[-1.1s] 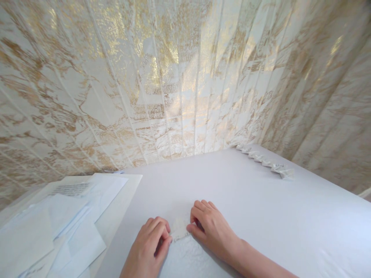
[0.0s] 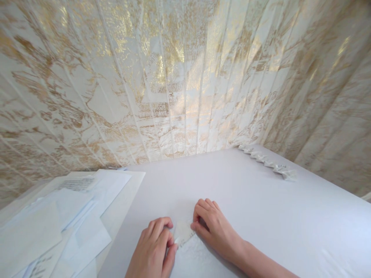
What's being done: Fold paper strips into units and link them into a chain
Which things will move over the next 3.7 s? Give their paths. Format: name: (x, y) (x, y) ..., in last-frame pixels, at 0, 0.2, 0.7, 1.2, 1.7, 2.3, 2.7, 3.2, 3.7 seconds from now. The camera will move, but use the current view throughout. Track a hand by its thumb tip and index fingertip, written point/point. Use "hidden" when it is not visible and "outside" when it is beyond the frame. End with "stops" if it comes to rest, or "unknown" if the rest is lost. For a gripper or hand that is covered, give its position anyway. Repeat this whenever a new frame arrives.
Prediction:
left hand: (168, 243)/(170, 251) (168, 243)/(170, 251) (172, 242)/(172, 251) (172, 242)/(175, 237) (170, 245)/(165, 255) (168, 245)/(167, 254) (166, 248)/(178, 244) (162, 252)/(179, 243) (174, 244)/(180, 244)
right hand: (195, 223)/(196, 226) (196, 224)/(197, 228) (187, 233)/(192, 234) (184, 238)/(190, 231) (184, 234)/(189, 234) (183, 233)/(188, 233) (181, 240)/(186, 228) (200, 228)/(195, 219) (198, 237)/(187, 231)

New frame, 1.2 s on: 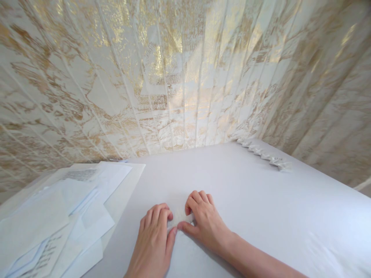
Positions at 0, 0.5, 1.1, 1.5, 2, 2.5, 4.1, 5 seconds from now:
folded white printed paper: (180, 219) (176, 220) (176, 221) (183, 217) (183, 220) (185, 219) (179, 209) (182, 215)
left hand: (171, 225)/(173, 220) (169, 227)/(165, 236) (167, 228)/(167, 235) (165, 230)/(176, 227) (162, 234)/(177, 226) (173, 227)/(179, 227) (176, 209)/(177, 198) unknown
right hand: (182, 222)/(188, 216) (182, 218)/(186, 219) (181, 218)/(186, 217) (180, 224)/(184, 213) (197, 214)/(193, 206) (195, 221)/(185, 215) (186, 210)/(171, 199) (184, 215)/(177, 189)

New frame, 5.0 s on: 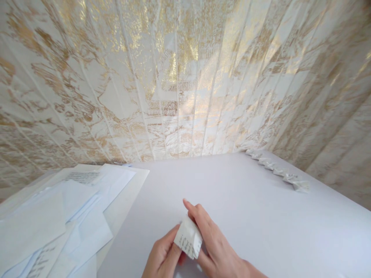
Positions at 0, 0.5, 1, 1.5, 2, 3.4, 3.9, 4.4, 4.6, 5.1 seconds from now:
folded white printed paper: (188, 238) (185, 241) (187, 242) (191, 244) (185, 235) (187, 237) (183, 235) (181, 239) (179, 239) (184, 224)
right hand: (190, 236)/(183, 205) (191, 230)/(173, 229) (193, 238)/(172, 233) (186, 223)/(190, 232) (184, 227)/(186, 223) (189, 225)/(192, 229) (196, 227)/(186, 231) (189, 230)/(187, 236) (187, 235)/(186, 242) (190, 227)/(183, 223)

